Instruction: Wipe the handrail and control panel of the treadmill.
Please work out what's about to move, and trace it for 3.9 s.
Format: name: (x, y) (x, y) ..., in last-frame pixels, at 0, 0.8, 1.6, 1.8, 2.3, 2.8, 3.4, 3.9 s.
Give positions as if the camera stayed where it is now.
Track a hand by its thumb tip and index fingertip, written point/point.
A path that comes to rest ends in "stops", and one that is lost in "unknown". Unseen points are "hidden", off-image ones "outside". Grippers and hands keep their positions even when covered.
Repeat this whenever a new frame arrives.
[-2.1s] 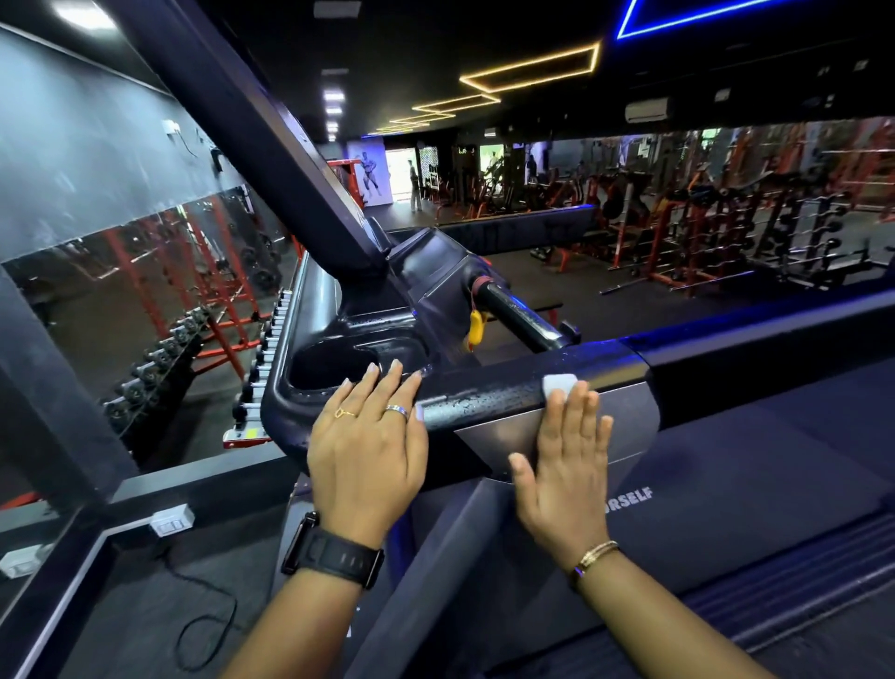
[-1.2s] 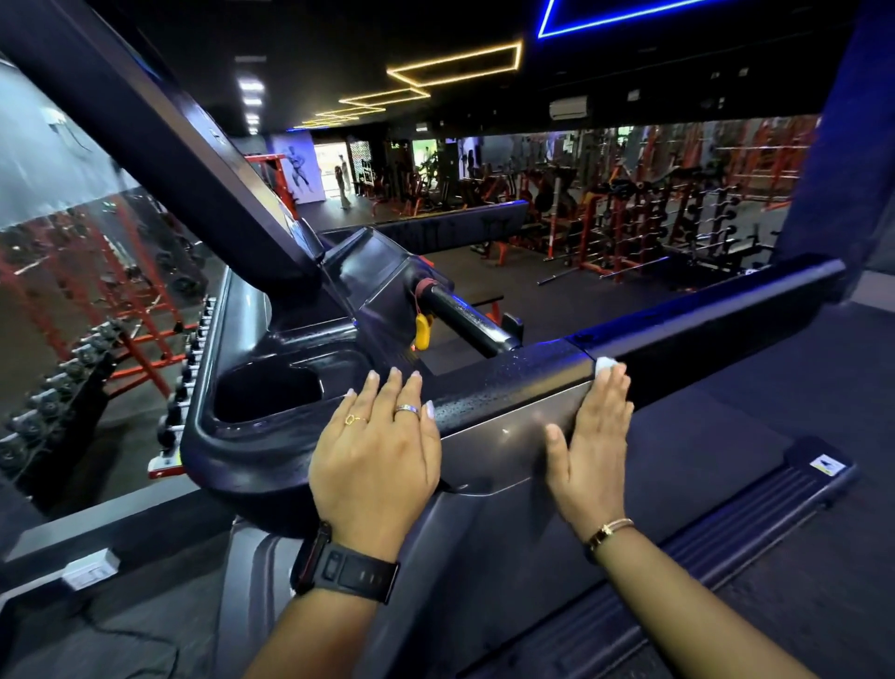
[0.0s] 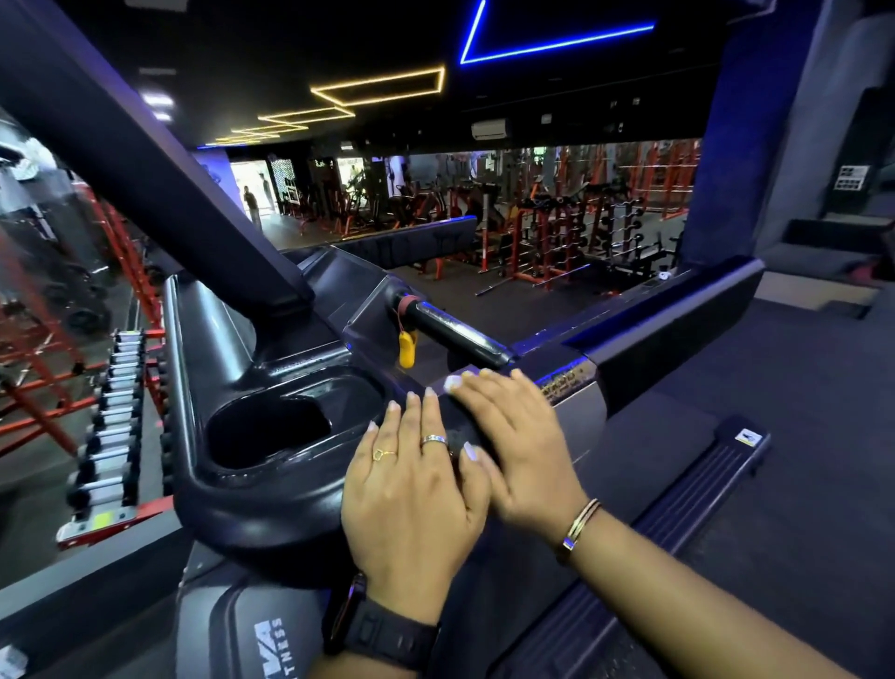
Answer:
small white wipe: (453, 382) (487, 400) (509, 430) (599, 346) (637, 328) (662, 313) (649, 336) (655, 346)
left hand: (451, 443)/(416, 397) (439, 447)/(421, 401) (467, 418)/(442, 392) (490, 403)/(467, 377) (563, 388)/(541, 353) (614, 373)/(600, 331) (625, 368)/(621, 324) (630, 368)/(619, 327)
right hand: (470, 431)/(460, 385) (499, 400)/(482, 390) (538, 466)/(530, 410) (574, 407)/(604, 347) (627, 380)/(644, 327) (649, 366)/(662, 317) (641, 397)/(661, 344) (645, 396)/(656, 346)

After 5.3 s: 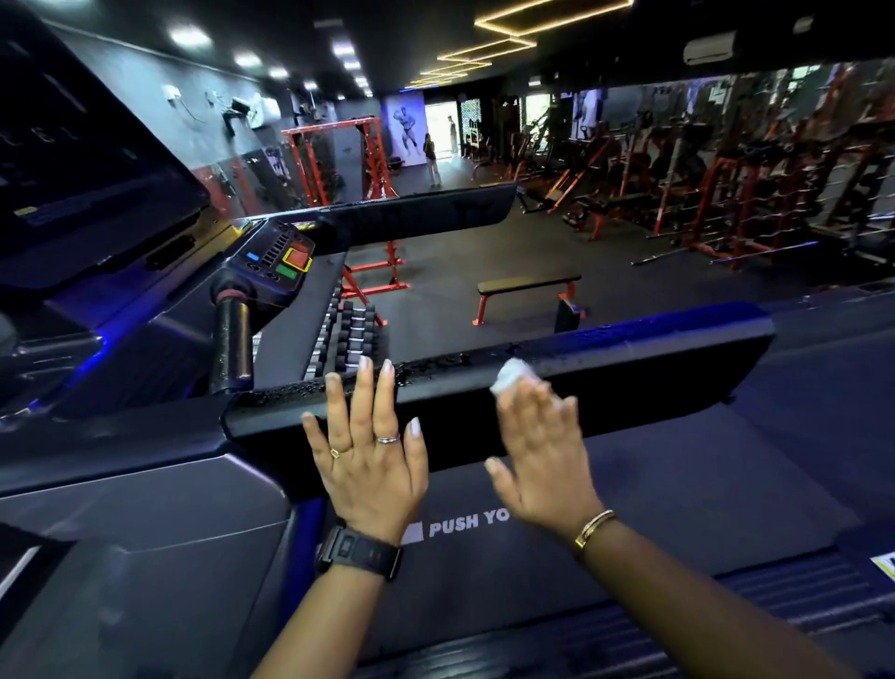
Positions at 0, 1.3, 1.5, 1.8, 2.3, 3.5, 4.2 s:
small white wipe: (512, 374) (739, 309) (713, 296) (717, 295) (713, 295) (695, 300) (696, 298)
left hand: (406, 414)/(372, 362) (577, 386)/(557, 331) (584, 373)/(548, 322) (589, 368)/(547, 316) (580, 360)/(528, 309) (589, 363)/(530, 308) (567, 366)/(532, 309)
right hand: (492, 446)/(506, 384) (704, 376)/(739, 316) (688, 348)/(701, 300) (730, 339)/(722, 298) (722, 329)/(709, 300) (693, 330)/(694, 308) (677, 321)/(689, 307)

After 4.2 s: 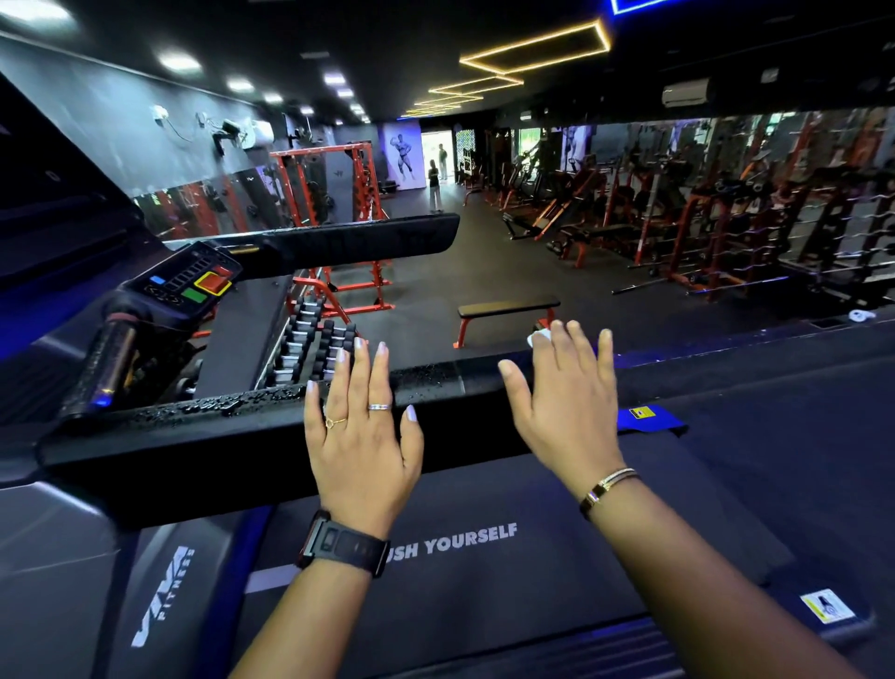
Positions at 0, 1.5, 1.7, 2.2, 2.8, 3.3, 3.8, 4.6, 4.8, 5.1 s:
small white wipe: (538, 337) (474, 347) (413, 365) (378, 365) (352, 377) (305, 375) (275, 377) (302, 378) (210, 388) (261, 389)
left hand: (399, 401)/(367, 345) (395, 413)/(374, 351) (379, 417)/(353, 354) (333, 421)/(296, 355) (285, 435)/(223, 359) (252, 447)/(191, 376) (239, 451)/(185, 377) (196, 455)/(145, 375) (174, 458)/(129, 375) (158, 464)/(109, 377)
right hand: (511, 360)/(542, 346) (458, 383)/(475, 344) (427, 431)/(432, 365) (367, 422)/(388, 367) (333, 434)/(366, 374) (289, 433)/(332, 374) (245, 428)/(297, 376) (272, 414)/(330, 369) (171, 439)/(240, 383) (221, 418)/(286, 378)

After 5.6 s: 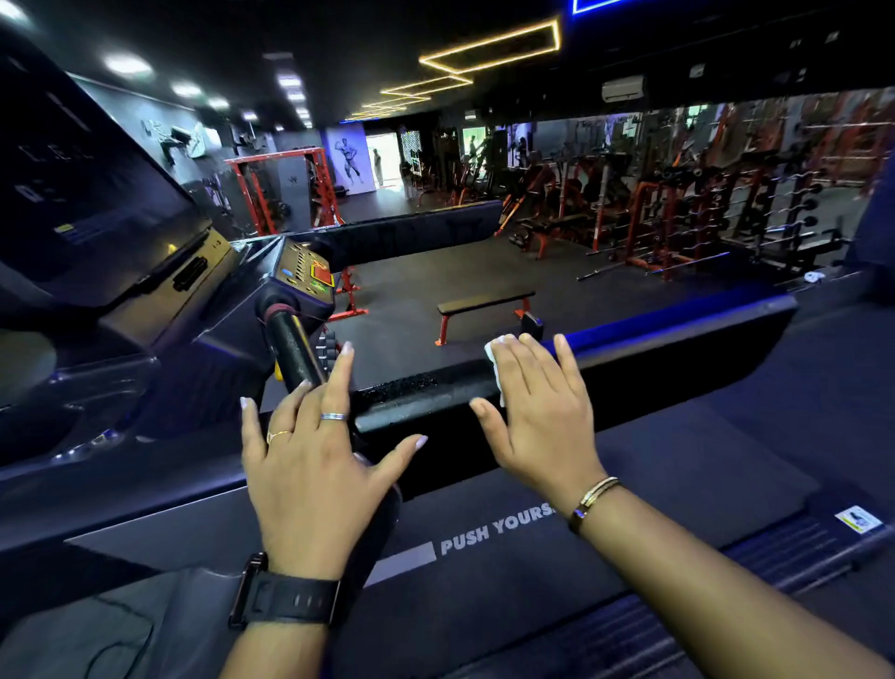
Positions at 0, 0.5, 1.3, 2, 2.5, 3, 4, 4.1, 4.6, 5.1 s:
small white wipe: (494, 353) (453, 366) (327, 395) (309, 408) (226, 423) (85, 470) (139, 436) (149, 438) (198, 437) (239, 437)
left hand: (416, 437)/(337, 352) (388, 446)/(312, 361) (337, 465)/(257, 377) (256, 496)/(155, 402) (209, 515)/(100, 421) (151, 507)/(79, 428) (202, 516)/(98, 432) (210, 517)/(97, 433) (153, 508)/(82, 431) (208, 514)/(132, 448)
right hand: (482, 380)/(507, 342) (434, 397)/(458, 356) (329, 457)/(343, 388) (284, 479)/(321, 395) (202, 522)/(244, 415) (74, 593)/(111, 461) (153, 443)/(131, 419) (171, 435)/(161, 397) (122, 516)/(124, 493) (256, 458)/(256, 405)

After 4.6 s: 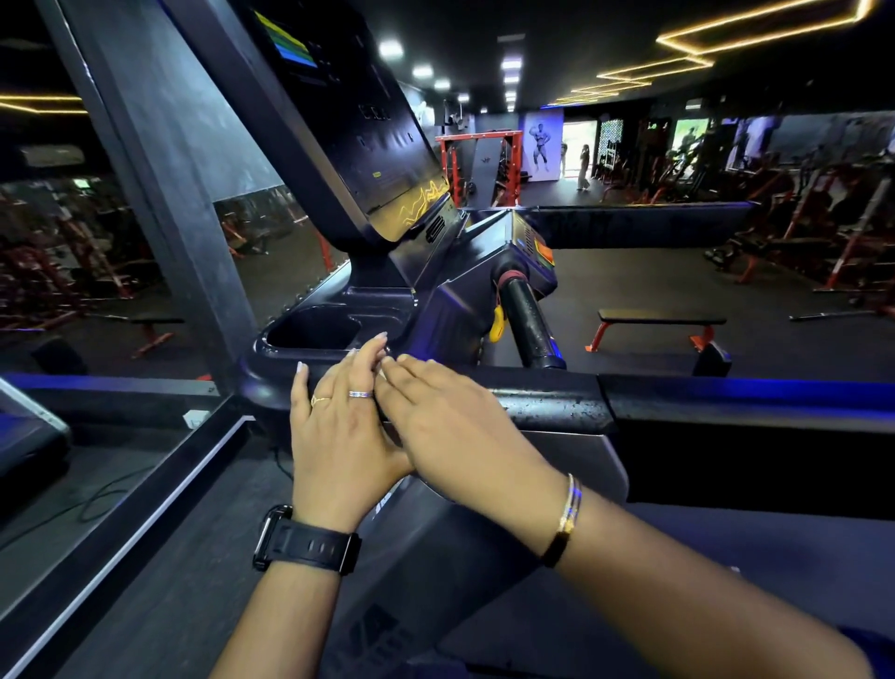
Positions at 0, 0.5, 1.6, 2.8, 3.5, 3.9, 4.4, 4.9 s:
small white wipe: (467, 373) (496, 383) (497, 412) (670, 369) (670, 367) outside (855, 370) outside
left hand: (420, 420)/(381, 340) (466, 442)/(407, 365) (429, 385)/(423, 361) (528, 378)/(528, 365) (616, 378)/(609, 369) (698, 385)/(677, 373) (798, 382)/(759, 368) outside/(890, 379)
right hand: (404, 418)/(394, 399) (513, 408)/(511, 359) (512, 461)/(501, 402) (690, 386)/(682, 361) (688, 404)/(676, 361) outside (883, 409)/(862, 368) outside

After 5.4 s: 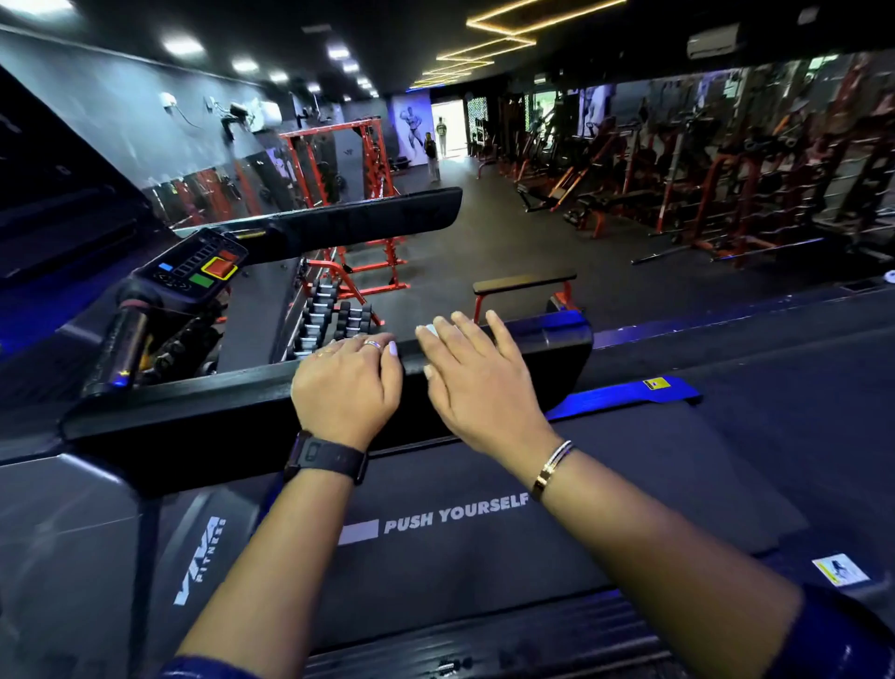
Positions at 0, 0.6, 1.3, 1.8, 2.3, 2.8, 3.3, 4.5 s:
small white wipe: (429, 330) (468, 334) (512, 337) (551, 326) (554, 323) (564, 398) hidden (556, 341)
left hand: (384, 344)/(380, 349) (387, 343)/(387, 347) (389, 343)/(392, 337) (470, 323)/(458, 332) (473, 324)/(461, 330) (468, 324)/(462, 323) (466, 325)/(459, 320) (376, 350)/(339, 360)
right hand: (436, 362)/(433, 327) (466, 359)/(475, 319) (509, 346)/(514, 317) (566, 333)/(548, 308) (569, 341)/(549, 308) (549, 392)/(555, 366) (516, 320)/(509, 329) (575, 368)/(531, 319)

